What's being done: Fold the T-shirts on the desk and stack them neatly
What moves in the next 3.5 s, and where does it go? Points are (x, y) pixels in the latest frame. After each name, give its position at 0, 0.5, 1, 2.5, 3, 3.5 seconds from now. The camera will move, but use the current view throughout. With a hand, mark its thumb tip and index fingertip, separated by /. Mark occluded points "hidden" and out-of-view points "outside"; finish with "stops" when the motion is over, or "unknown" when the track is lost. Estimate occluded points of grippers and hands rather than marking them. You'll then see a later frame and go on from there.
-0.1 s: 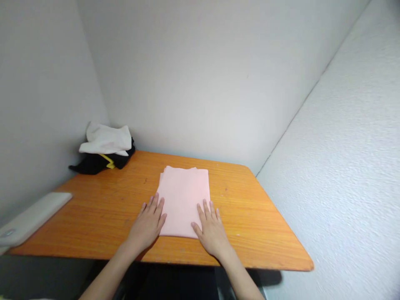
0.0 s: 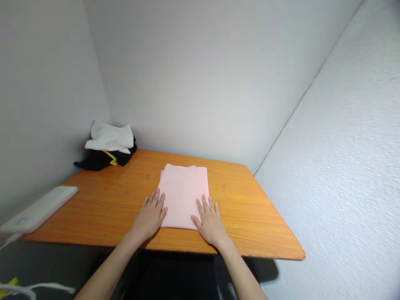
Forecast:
pink T-shirt: (182, 196) (182, 203) (235, 212) (256, 211) stops
white T-shirt: (111, 137) (111, 137) (111, 137) (111, 137) (111, 135) (165, 156)
left hand: (165, 210)/(163, 196) (161, 219)/(162, 204) (221, 238)/(218, 220) (126, 157)/(117, 148) (108, 143)/(111, 145) (145, 122)/(145, 129)
right hand: (193, 217)/(198, 201) (196, 236)/(202, 216) (254, 249)/(258, 234) unknown

